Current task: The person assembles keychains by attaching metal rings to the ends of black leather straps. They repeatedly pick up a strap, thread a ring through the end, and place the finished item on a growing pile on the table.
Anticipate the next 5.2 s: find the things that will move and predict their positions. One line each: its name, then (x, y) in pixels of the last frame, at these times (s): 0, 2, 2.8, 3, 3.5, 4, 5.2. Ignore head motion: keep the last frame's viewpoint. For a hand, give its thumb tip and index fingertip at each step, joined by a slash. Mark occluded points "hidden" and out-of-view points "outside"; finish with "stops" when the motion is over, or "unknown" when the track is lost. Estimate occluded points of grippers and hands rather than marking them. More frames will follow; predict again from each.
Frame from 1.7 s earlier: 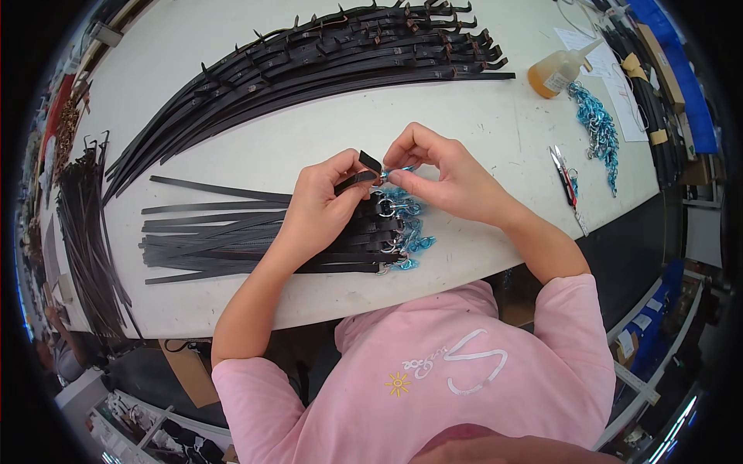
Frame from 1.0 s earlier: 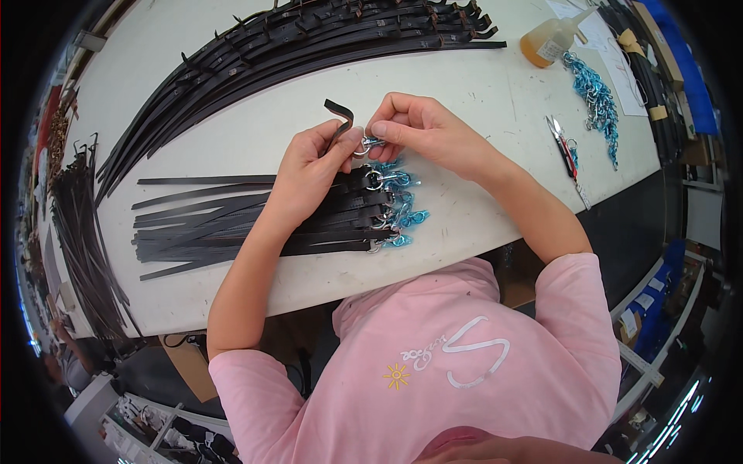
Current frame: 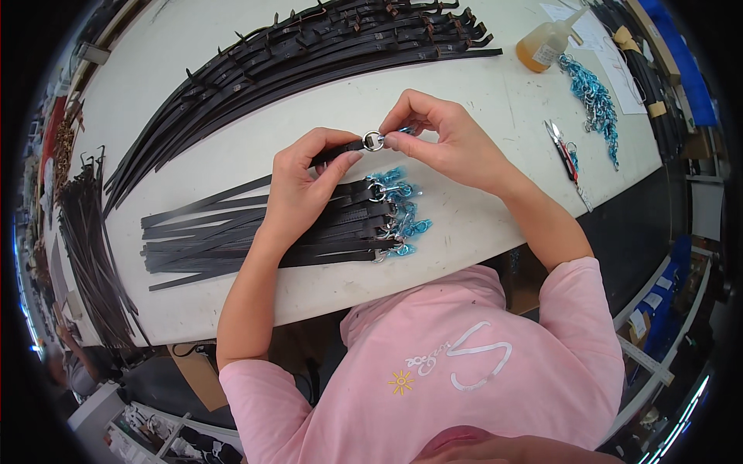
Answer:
right hand: (390, 142)/(389, 135) (378, 152)/(376, 160) (372, 147)/(372, 157) (372, 148)/(372, 156) (370, 149)/(374, 159) (372, 156)/(376, 161) (383, 154)/(377, 154)

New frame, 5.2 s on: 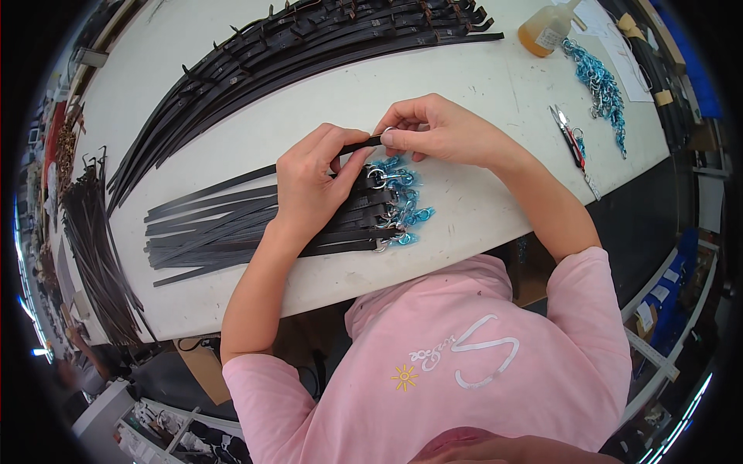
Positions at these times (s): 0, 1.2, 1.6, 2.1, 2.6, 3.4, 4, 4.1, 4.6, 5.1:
metal ring with blue clasp: (389, 132) (398, 116) (397, 117) (396, 118) (396, 116) (399, 118) (397, 118) (398, 117) (398, 113) (400, 122)
left hand: (365, 149)/(362, 139) (363, 127)/(364, 135) (362, 129)/(365, 136) (363, 128)/(367, 137) (360, 124)/(371, 132) (363, 131)/(367, 134) (374, 127)/(369, 129) (371, 125)/(370, 129) (360, 128)/(362, 134) (366, 130)/(365, 139)
right hand: (384, 141)/(378, 141) (384, 125)/(390, 129) unknown

